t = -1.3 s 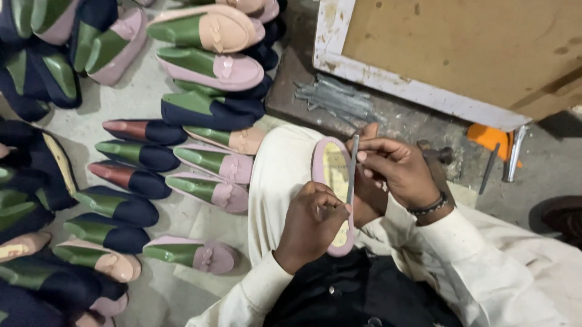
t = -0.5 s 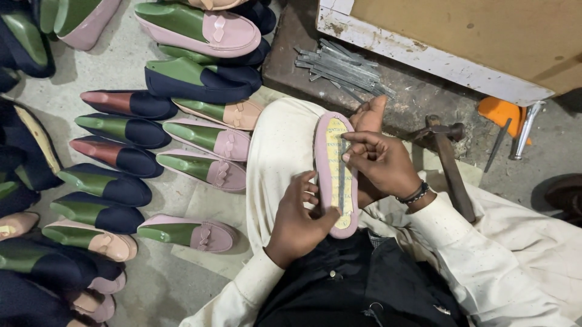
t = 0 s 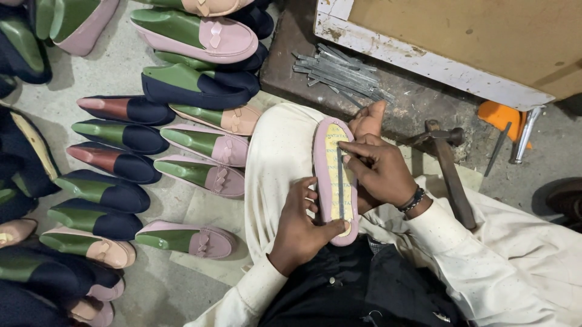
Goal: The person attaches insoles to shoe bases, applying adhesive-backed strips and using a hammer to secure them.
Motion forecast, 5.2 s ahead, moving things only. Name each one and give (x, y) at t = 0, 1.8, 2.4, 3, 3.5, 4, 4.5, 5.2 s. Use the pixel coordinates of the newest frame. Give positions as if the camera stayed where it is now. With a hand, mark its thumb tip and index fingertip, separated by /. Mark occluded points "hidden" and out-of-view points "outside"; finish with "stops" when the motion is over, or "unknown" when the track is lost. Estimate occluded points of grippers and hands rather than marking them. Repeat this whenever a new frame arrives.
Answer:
pink loafer on a green last: (336, 181) (330, 196) (330, 196) (330, 196) (346, 201) (344, 200) (338, 196) (336, 194)
thin grey metal strip: (340, 182) (337, 204) (337, 204) (337, 204) (337, 204) (337, 204) hidden hidden
yellow adhesive strip with red print: hidden hidden (401, 29) (374, 196) (351, 201) (351, 198) (343, 196) (340, 196)
brown cabinet door panel: (473, 39) outside outside (547, 53) stops
left hand: (345, 220)/(312, 176) outside (383, 55)/(394, 49) (329, 203)/(325, 171) (333, 167)/(337, 146) (343, 172)/(343, 154) (337, 171)/(339, 151) (336, 209)/(337, 150)
right hand: (346, 158)/(338, 141) outside (482, 141)/(483, 124) (382, 203)/(389, 180) (356, 205)/(361, 184) (362, 202)/(358, 183) (355, 206)/(363, 197) (419, 172)/(436, 147)

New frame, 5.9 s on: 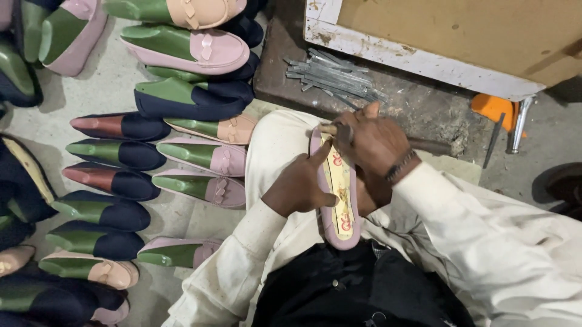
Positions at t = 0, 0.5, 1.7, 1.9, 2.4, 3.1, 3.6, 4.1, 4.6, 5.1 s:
pink loafer on a green last: (336, 186) (343, 184) (340, 181) (334, 184) (333, 180) (339, 187) (339, 184) (336, 176) (345, 173) (362, 187)
yellow adhesive strip with red print: (340, 188) (351, 183) (343, 181) (337, 183) (337, 173) (341, 186) (342, 181) (340, 171) (346, 173) (376, 175)
hammer with wooden handle: (377, 139) (401, 200) (404, 184) (396, 197) (376, 228) (376, 168) (368, 192) (386, 237) (456, 158) (456, 158)
left hand: (336, 201)/(328, 144) (342, 170)/(314, 143) (342, 156)/(318, 139) (337, 158)/(315, 141) (337, 156)/(313, 141) (310, 154)/(317, 143) (310, 152)/(319, 142) (312, 148)/(317, 141) (349, 151)/(333, 122) (332, 172)/(328, 141)
right hand: (338, 143)/(342, 131) (374, 207)/(382, 198) (391, 161)/(385, 168) (393, 204)/(387, 210) (355, 235)/(360, 208) (350, 158)/(360, 164) (347, 189)/(356, 192) (350, 231)/(358, 216) (433, 158)/(446, 128) (359, 243)/(361, 178)

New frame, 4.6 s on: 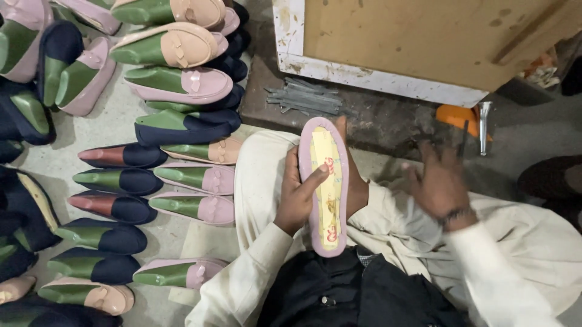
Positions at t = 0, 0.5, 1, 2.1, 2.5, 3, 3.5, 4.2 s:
pink loafer on a green last: (325, 186) (337, 196) (162, 214) outside hidden hidden hidden hidden
pink loafer on a green last: (193, 206) (193, 206) (193, 206) (196, 217) (238, 201) (312, 197) (313, 193) (309, 200)
yellow adhesive strip with red print: (327, 187) (351, 186) hidden hidden hidden hidden hidden hidden
left hand: (327, 167)/(313, 144) (314, 187)/(310, 160) (175, 226)/(187, 210) (184, 218)/(185, 210) (211, 215)/(235, 189) (334, 208)/(285, 171) (335, 199)/(286, 165) (281, 212)/(280, 202)
right hand: (407, 170)/(416, 143) (340, 248)/(339, 190) (375, 167)/(373, 165) (385, 175)/(383, 167) (316, 269)/(300, 192) (341, 145)/(337, 145) (306, 107)/(310, 111) (321, 165)/(319, 139)

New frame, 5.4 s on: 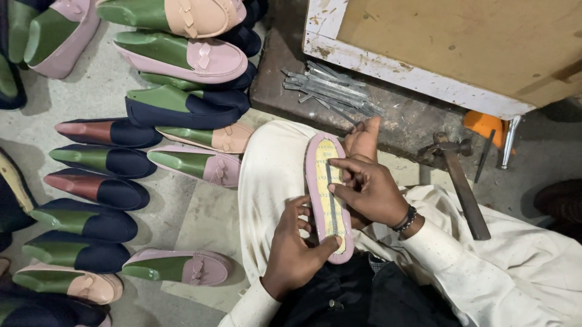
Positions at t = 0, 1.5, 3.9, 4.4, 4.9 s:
pink loafer on a green last: (329, 198) (329, 195) (336, 219) stops
thin grey metal strip: (331, 198) (347, 204) (353, 213) stops
brown cabinet door panel: (464, 42) (464, 42) hidden hidden (581, 94)
left hand: (338, 238)/(313, 200) (320, 212)/(310, 198) (381, 2)/outside (483, 69)/(463, 69) (402, 21)/(383, 18)
right hand: (331, 188)/(329, 161) (337, 246)/(337, 237) unknown

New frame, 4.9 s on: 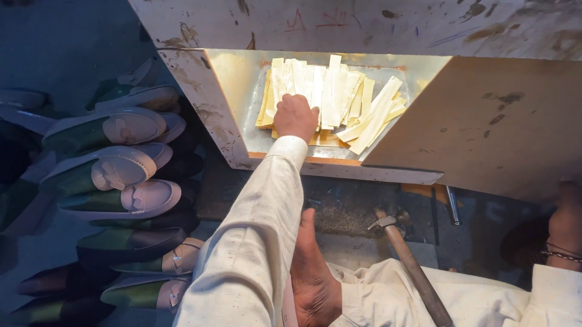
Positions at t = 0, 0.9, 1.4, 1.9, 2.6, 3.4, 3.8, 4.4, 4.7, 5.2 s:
pink loafer on a green last: (288, 304) (288, 304) (288, 304) (298, 282) (304, 281) (302, 278) (301, 279) (295, 276) stops
yellow adhesive strip with red print: hidden (269, 195) (284, 284) (310, 276) (305, 281) (302, 278) (301, 278) (294, 275) stops
hammer with wooden handle: (409, 265) (409, 265) (409, 265) (409, 265) (409, 265) (409, 265) (409, 265) (403, 221) (348, 257) (309, 280)
brown cabinet door panel: (486, 127) (430, 105) (282, 178) stops
left hand: (318, 109)/(304, 110) (262, 234)/(270, 205) (273, 240)/(281, 247) (266, 234)/(266, 215) (282, 243)/(287, 225) (287, 246)/(288, 229) (286, 246)/(287, 229) (291, 295)/(287, 241) (287, 292)/(284, 239) (287, 291)/(284, 242)
right hand: (570, 177)/(560, 176) (506, 171)/(531, 130) (310, 272)/(302, 267) (310, 280)/(313, 243) (304, 282)/(308, 249) (310, 287)/(301, 252) (306, 284)/(303, 253) (398, 222)/(405, 187) (355, 260)/(348, 244) (303, 277)/(293, 252)

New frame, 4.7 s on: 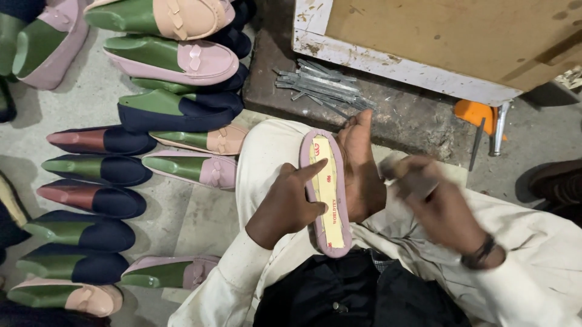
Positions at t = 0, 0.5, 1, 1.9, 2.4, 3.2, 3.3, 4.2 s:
pink loafer on a green last: (326, 193) (323, 196) (323, 198) (328, 191) (326, 186) (315, 185) stops
yellow adhesive strip with red print: (327, 192) (325, 196) (326, 198) (335, 196) (330, 185) (318, 181) stops
hammer with wooden handle: (414, 180) (368, 197) (352, 140) (356, 148) (371, 148) (361, 247) (372, 242) (400, 182)
left hand: (322, 209)/(323, 159) (321, 209)/(322, 162) (332, 204)/(302, 147) (317, 161)/(309, 144) (326, 163)/(308, 142) (313, 161)/(302, 141) stops
right hand: (401, 189)/(397, 172) (336, 199)/(330, 173) (335, 147)/(330, 130) (323, 165)/(339, 154) (341, 149)/(352, 165) (337, 251)/(333, 228) (336, 249)/(330, 227) (379, 197)/(375, 173)

